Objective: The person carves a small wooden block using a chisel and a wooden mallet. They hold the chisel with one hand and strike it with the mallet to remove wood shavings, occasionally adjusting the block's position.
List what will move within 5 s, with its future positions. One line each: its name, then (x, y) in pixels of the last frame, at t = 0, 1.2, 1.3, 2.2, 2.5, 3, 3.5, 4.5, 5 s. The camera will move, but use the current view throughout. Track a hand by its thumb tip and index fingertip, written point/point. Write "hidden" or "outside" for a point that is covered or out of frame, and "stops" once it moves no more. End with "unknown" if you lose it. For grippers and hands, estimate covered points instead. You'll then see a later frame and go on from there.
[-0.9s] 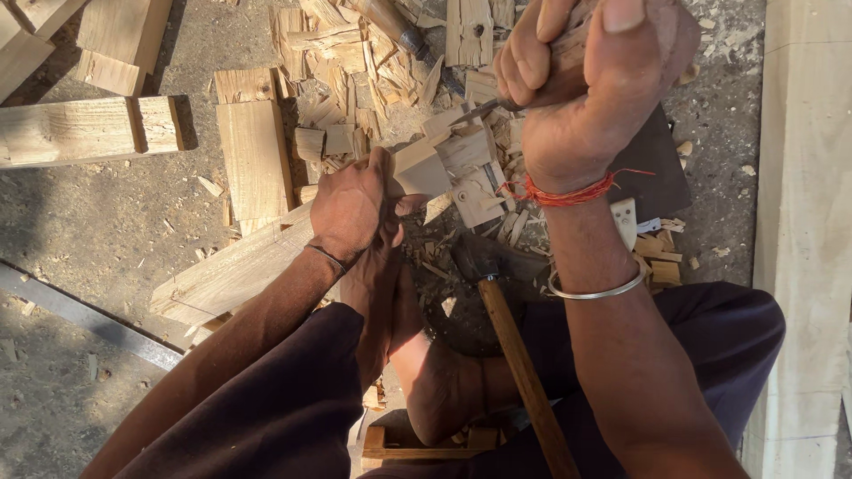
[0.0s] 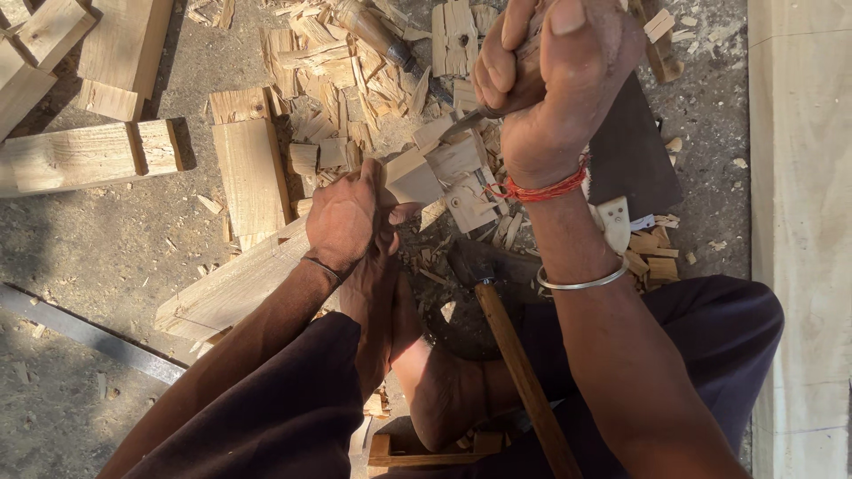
wood-handled chisel with a wide blade: (514, 96) (515, 89) (476, 129) (497, 114) (505, 105) (459, 140) (484, 131) (523, 94) (504, 108)
right hand: (550, 49)/(503, 73) (574, 30)/(522, 51) (534, 42)/(492, 71) (552, 29)/(511, 58) (570, 32)/(522, 60) (489, 54)/(464, 87) (526, 53)/(488, 76) (565, 51)/(519, 71) (559, 42)/(519, 64)

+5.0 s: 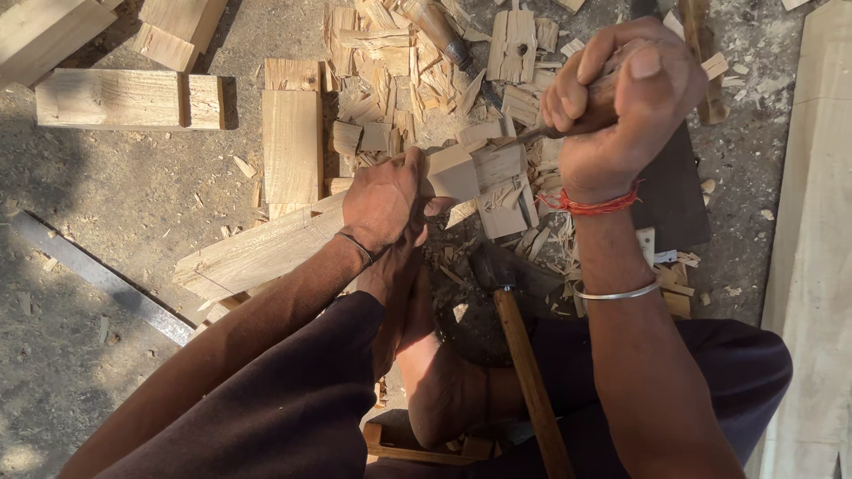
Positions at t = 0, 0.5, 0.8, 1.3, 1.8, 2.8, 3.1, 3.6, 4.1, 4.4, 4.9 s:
wood-handled chisel with a wide blade: (572, 122) (540, 125) (539, 127) (531, 141) (547, 135) (516, 152) (528, 152) (561, 167) (568, 108) (526, 136) (563, 89)
left hand: (409, 187)/(407, 169) (410, 185)/(409, 160) (414, 196)/(409, 167) (417, 190)/(411, 163) (417, 203)/(409, 168) (417, 187)/(411, 162) (414, 192)/(411, 166) (420, 197)/(413, 164) (419, 214)/(412, 170) (428, 193)/(415, 166) (421, 203)/(413, 159)
right hand: (648, 68)/(593, 83) (598, 56)/(557, 76) (591, 76)/(553, 94) (590, 58)/(551, 81) (599, 78)/(558, 102) (569, 88)/(538, 98) (573, 96)/(540, 113) (623, 113)/(585, 125) (656, 35)/(589, 57) (572, 54)/(538, 88) (621, 0)/(570, 48)

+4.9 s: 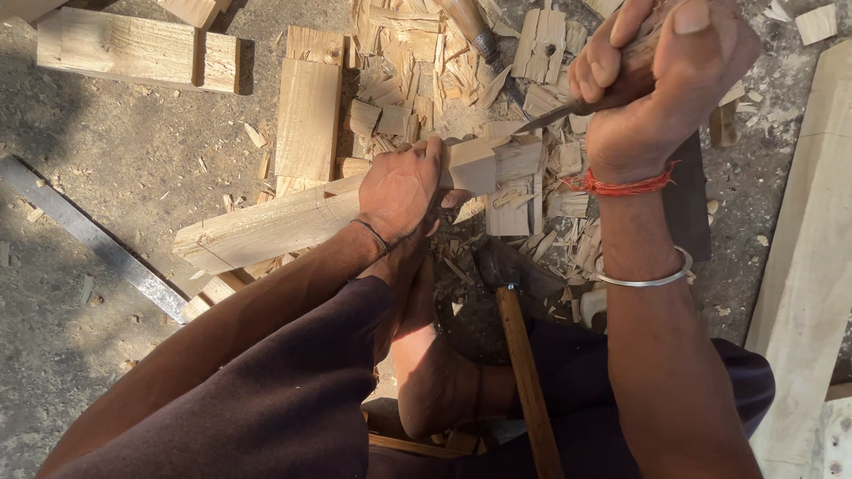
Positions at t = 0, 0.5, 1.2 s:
wood-handled chisel with a wide blade: (607, 93) (648, 82) (588, 97)
right hand: (686, 8)/(617, 52) (775, 31)/(670, 61) (662, 26)/(602, 73)

